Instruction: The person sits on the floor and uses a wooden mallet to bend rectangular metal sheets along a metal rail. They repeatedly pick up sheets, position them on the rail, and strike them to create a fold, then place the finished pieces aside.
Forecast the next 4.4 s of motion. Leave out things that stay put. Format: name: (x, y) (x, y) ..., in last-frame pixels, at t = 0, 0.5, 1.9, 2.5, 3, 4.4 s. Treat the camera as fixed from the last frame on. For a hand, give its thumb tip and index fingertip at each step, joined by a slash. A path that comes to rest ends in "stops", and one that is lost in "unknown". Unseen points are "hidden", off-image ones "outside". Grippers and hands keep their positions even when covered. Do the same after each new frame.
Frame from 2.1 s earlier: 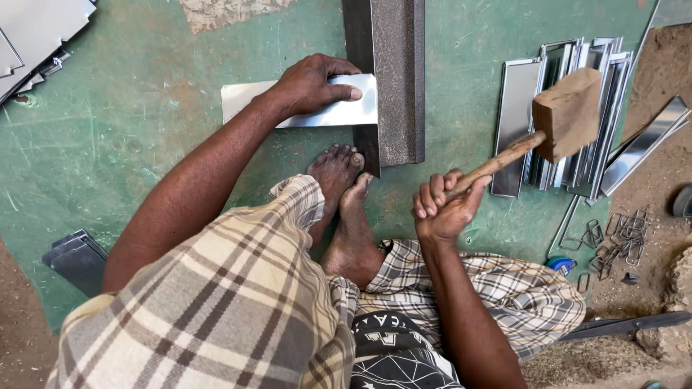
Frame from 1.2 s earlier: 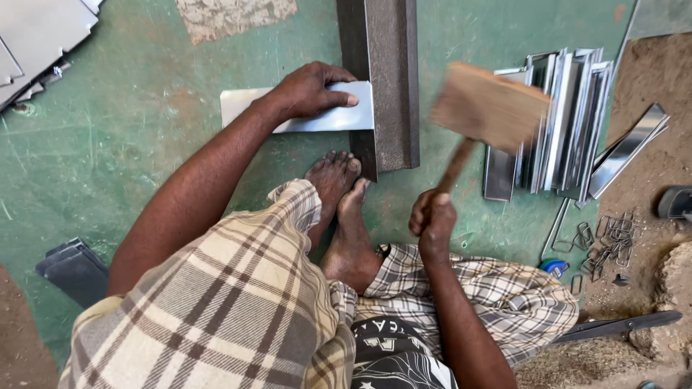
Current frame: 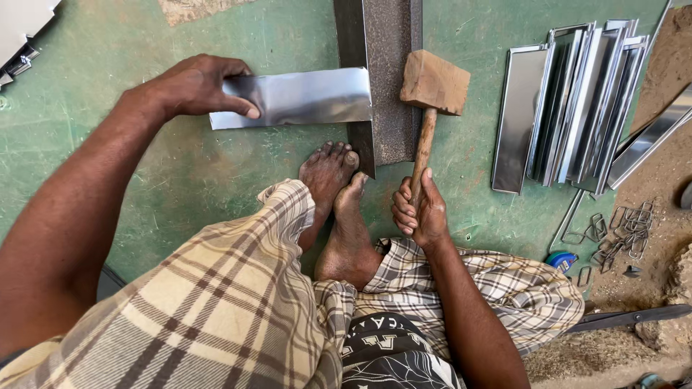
wooden mallet: (432, 103) (435, 100) (452, 99) (536, 107) (515, 116) (450, 66)
shiny rectangular metal sheet: (291, 98) (319, 34) (341, 40) (340, 35) (340, 32) (343, 62)
left hand: (257, 123)/(252, 83) (312, 48)/(312, 29) (349, 69)/(334, 39) (348, 67)/(337, 38) (347, 68)/(340, 40) outside
right hand: (433, 169)/(410, 196) (433, 173)/(409, 194) (438, 193)/(423, 202) (467, 193)/(441, 199) (452, 182)/(424, 198) (442, 143)/(425, 165)

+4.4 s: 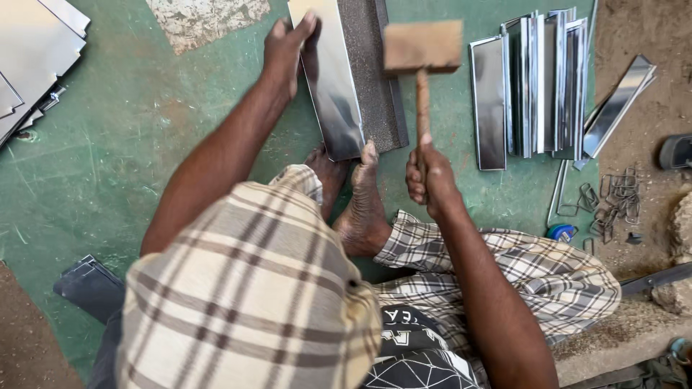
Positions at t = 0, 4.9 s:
wooden mallet: (422, 67) (391, 98)
right hand: (427, 135)/(415, 159) (431, 162)/(411, 190)

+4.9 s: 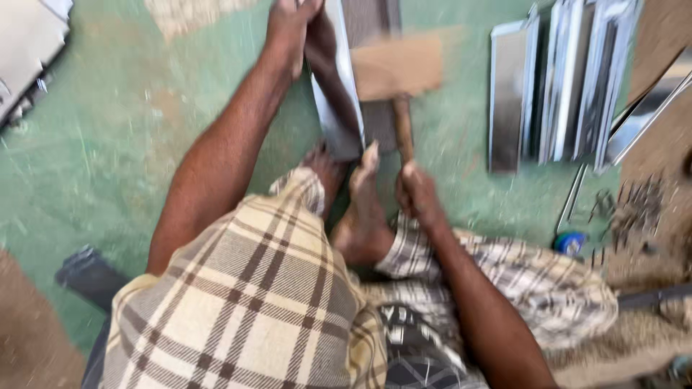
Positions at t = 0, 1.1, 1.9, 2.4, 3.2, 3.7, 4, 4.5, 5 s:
wooden mallet: (400, 89) (645, 172) (432, 99) (549, 50) (419, 4) (412, 114) (432, 103) (617, 272) (477, 129)
shiny rectangular metal sheet: (333, 70) (331, 45) (332, 47) (332, 49) (329, 47) (332, 63) (333, 50) (335, 47) (334, 40)
left hand: outside (353, 104)/(325, 16) (350, 113)/(322, 32) (352, 121)/(322, 40) (354, 123)/(324, 39) (342, 109)/(340, 94) (339, 95)/(337, 78) (340, 92)/(338, 75) (341, 88)/(340, 73)
right hand: (438, 160)/(416, 188) (511, 204)/(477, 183) (438, 170)/(415, 195) (470, 129)/(436, 142) (424, 34)/(409, 71) (422, 183)/(413, 208) (432, 184)/(418, 204) (526, 260)/(504, 228) (435, 206)/(425, 210)

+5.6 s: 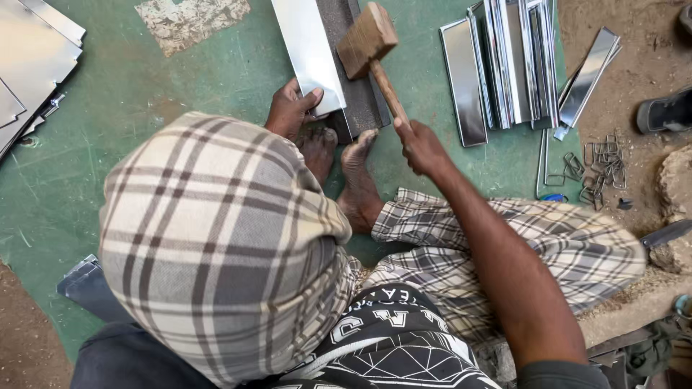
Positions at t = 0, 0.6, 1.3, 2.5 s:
wooden mallet: (372, 58) (369, 59) outside (423, 79)
shiny rectangular metal sheet: (308, 45) (309, 68) (315, 81) (310, 74)
left hand: (325, 87)/(322, 77) (303, 33)/(298, 32) outside outside
right hand: (397, 118)/(405, 141) (390, 124)/(399, 144) (454, 68)/(430, 72) (416, 167)/(405, 185)

